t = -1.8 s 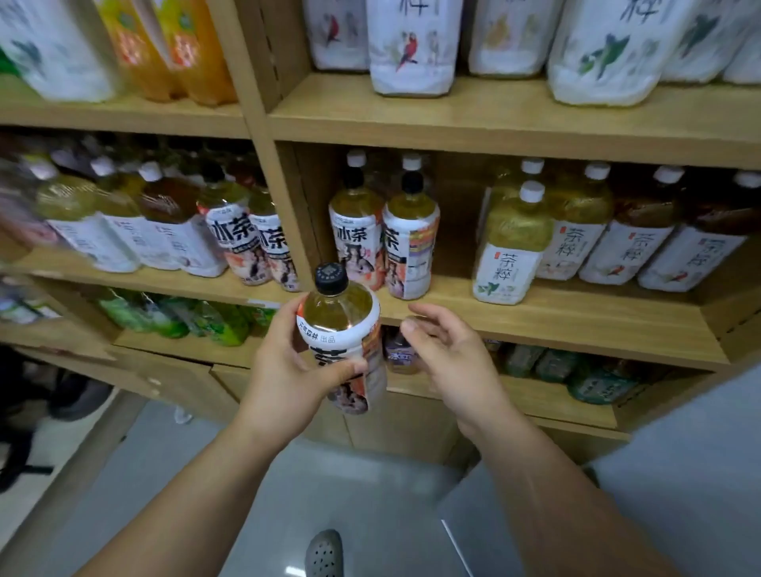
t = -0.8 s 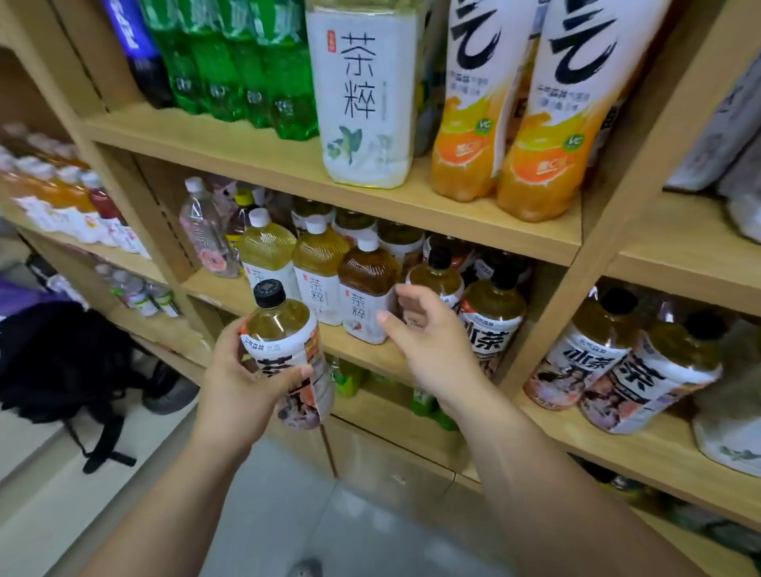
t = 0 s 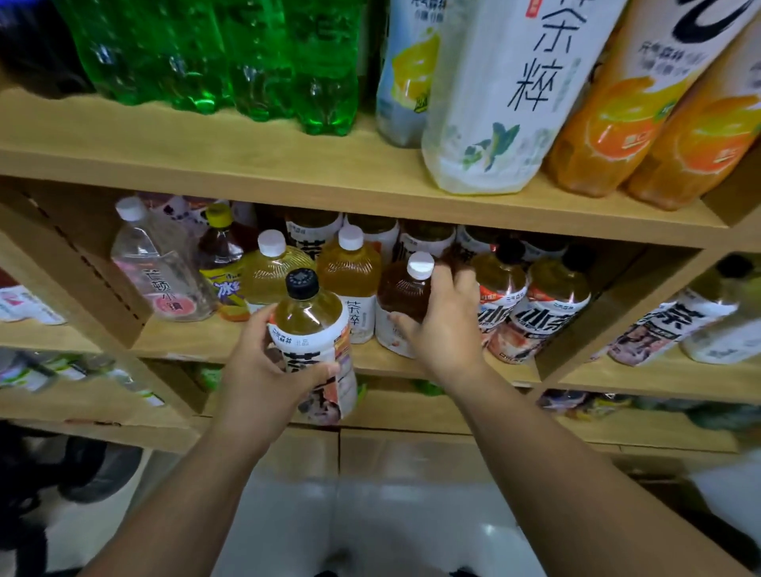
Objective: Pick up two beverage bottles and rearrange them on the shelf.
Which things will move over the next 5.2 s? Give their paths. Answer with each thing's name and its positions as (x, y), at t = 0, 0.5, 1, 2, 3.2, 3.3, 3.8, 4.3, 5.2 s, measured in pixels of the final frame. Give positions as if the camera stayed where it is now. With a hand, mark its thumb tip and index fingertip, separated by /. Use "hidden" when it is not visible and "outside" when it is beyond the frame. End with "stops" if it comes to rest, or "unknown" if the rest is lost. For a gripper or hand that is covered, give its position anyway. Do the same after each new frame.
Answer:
black-capped iced tea bottle: (312, 347) (338, 348) (458, 379) (722, 367) (752, 373) outside (744, 376) (569, 384) (407, 293)
dark brown tea bottle with white cap and red bird label: (405, 305) (416, 341) (607, 390) outside outside outside outside stops
left hand: (336, 373)/(298, 311) (361, 377)/(327, 310) (521, 427)/(494, 353) outside outside outside outside (652, 418)/(617, 351) (450, 306)/(408, 284)
right hand: (395, 315)/(427, 276) (398, 344)/(433, 284) (612, 400)/(630, 321) outside outside outside outside (669, 376)/(656, 337) (501, 324)/(514, 277)

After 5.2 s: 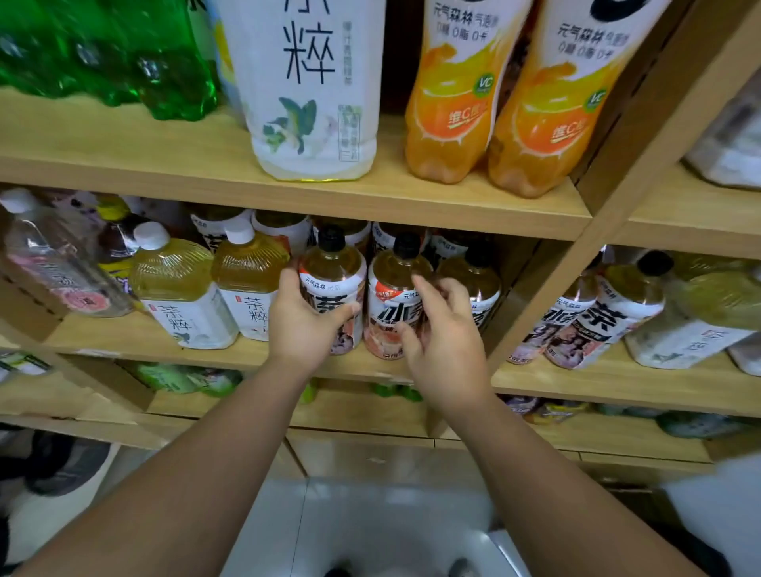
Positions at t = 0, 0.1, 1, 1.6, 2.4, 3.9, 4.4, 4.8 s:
black-capped iced tea bottle: (332, 289) (334, 288) (368, 291) (368, 291) (368, 291) (368, 291) hidden hidden
yellow-green tea bottle with white cap and green leaf label: (182, 288) (182, 288) (182, 288) (179, 288) (159, 324) (728, 408) (737, 382) (760, 381)
amber tea bottle with white cap: (253, 281) (253, 281) (253, 281) (244, 283) (203, 344) outside outside outside
left hand: (358, 303)/(315, 279) (359, 300)/(315, 272) (182, 314)/(115, 274) (181, 301)/(159, 250) (175, 350)/(156, 274) (740, 437)/(759, 356) (758, 408)/(751, 334) outside
right hand: (402, 322)/(418, 272) (400, 325)/(418, 272) (241, 314)/(269, 253) (223, 292)/(267, 247) (211, 351)/(254, 290) outside outside outside

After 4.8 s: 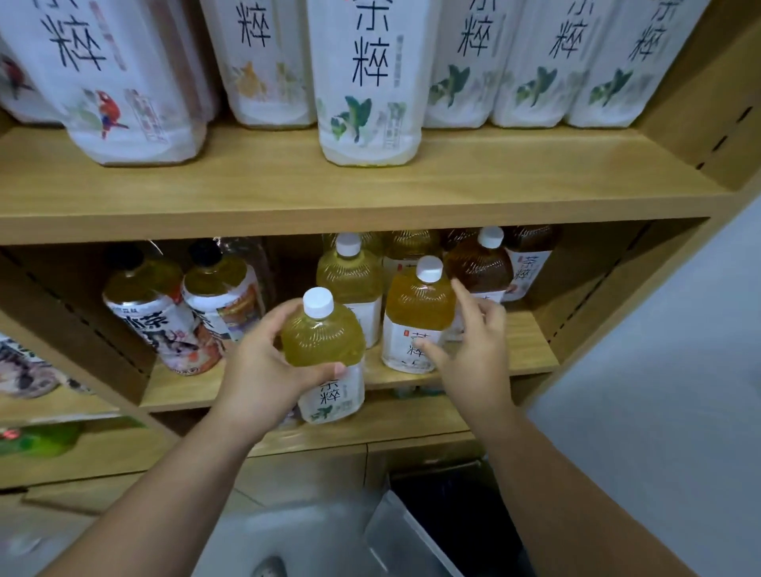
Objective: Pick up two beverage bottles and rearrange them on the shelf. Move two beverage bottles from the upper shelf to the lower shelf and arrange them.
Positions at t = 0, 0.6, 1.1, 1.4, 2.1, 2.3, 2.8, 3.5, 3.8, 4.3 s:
yellow-green tea bottle with white cap and green leaf label: (323, 356) (328, 344) (356, 347) (414, 344) (592, 22) (548, 25) (506, 10) (500, 21) stops
amber tea bottle with white cap: (419, 315) (424, 285) (481, 295) stops
left hand: (343, 374)/(318, 307) (348, 361)/(319, 293) (378, 370)/(346, 290) (447, 367)/(401, 261) outside outside (391, 88)/outside unknown
right hand: (417, 341)/(456, 280) (411, 320)/(452, 275) (425, 312)/(476, 270) (483, 306)/(460, 283) (561, 66)/outside (526, 62)/outside (493, 22)/outside unknown

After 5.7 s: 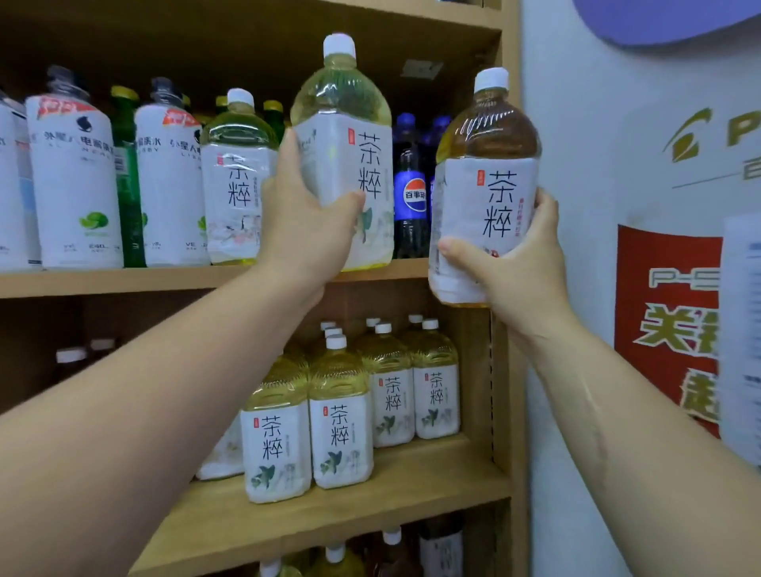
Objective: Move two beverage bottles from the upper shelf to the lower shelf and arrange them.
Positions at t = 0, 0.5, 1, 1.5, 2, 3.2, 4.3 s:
pale yellow-green tea bottle with white cap and green leaf label: (344, 157) (365, 433) outside outside outside outside (430, 430)
dark brown tea bottle with white cap and red bird label: (484, 190) (518, 432) outside outside outside (446, 568) outside
left hand: (362, 190)/(305, 130) (372, 528)/(332, 423) outside outside outside outside (421, 485)/(404, 415)
right hand: (441, 244)/(509, 190) (489, 535)/(540, 439) outside outside outside outside (439, 440)/(454, 400)

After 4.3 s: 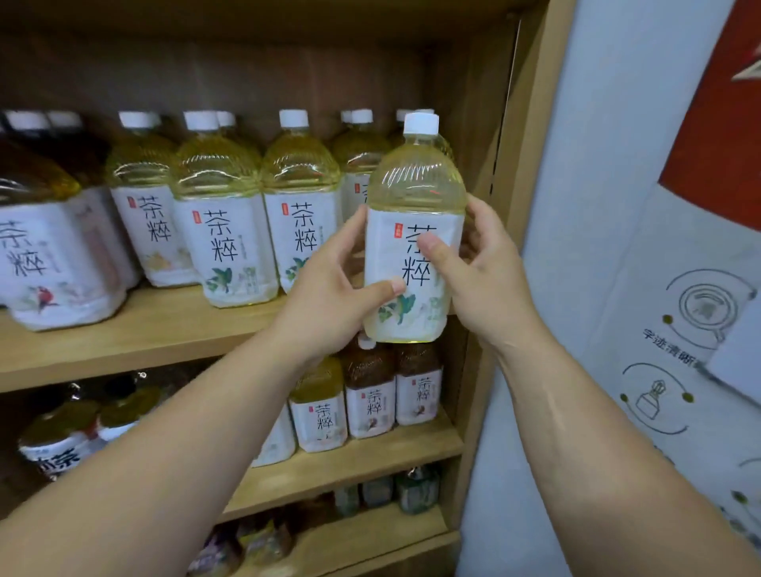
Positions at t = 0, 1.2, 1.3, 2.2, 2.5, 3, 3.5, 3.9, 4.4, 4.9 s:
pale yellow-green tea bottle with white cap and green leaf label: (413, 231) (378, 204) (377, 203) (371, 201) stops
yellow tea bottle with white cap and pink floral label: outside outside outside outside outside outside outside (106, 231) (105, 235) (108, 225)
left hand: (398, 285)/(382, 212) (252, 256)/(198, 217) (251, 257)/(200, 216) outside outside outside outside (65, 252)/(38, 187) (89, 288)/outside (121, 291)/outside
right hand: (423, 236)/(446, 195) (380, 205)/(405, 174) (379, 204)/(407, 170) outside outside outside outside (120, 279)/(165, 202) (115, 300)/(200, 214) (116, 279)/(221, 193)

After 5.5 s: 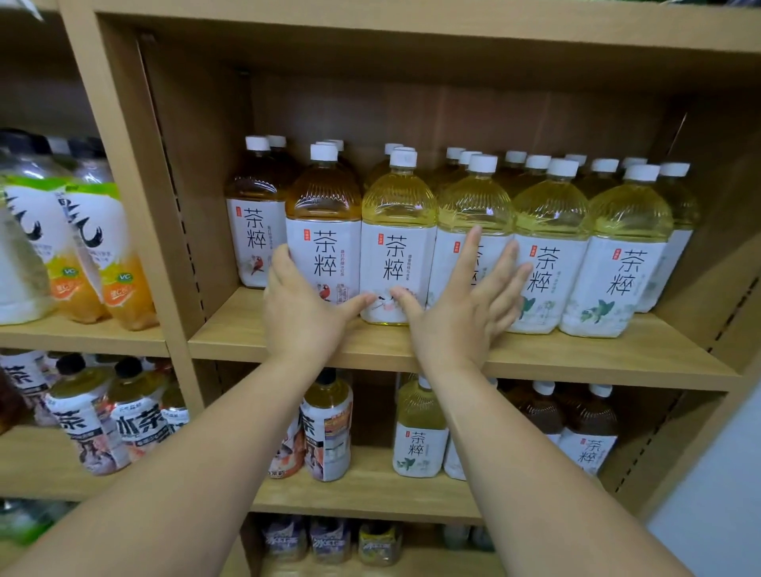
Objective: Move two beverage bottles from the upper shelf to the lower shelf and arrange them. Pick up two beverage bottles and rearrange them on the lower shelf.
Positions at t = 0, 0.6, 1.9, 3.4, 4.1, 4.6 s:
yellow tea bottle with white cap and pink floral label: (397, 239) (400, 259) stops
iced black tea bottle with yellow cap and label: hidden outside outside outside (7, 555) outside
left hand: (372, 293)/(292, 247) (293, 355)/(255, 300) outside outside outside outside/(90, 576)
right hand: (390, 284)/(482, 230) (335, 336)/(371, 275) outside outside outside/(49, 495) outside

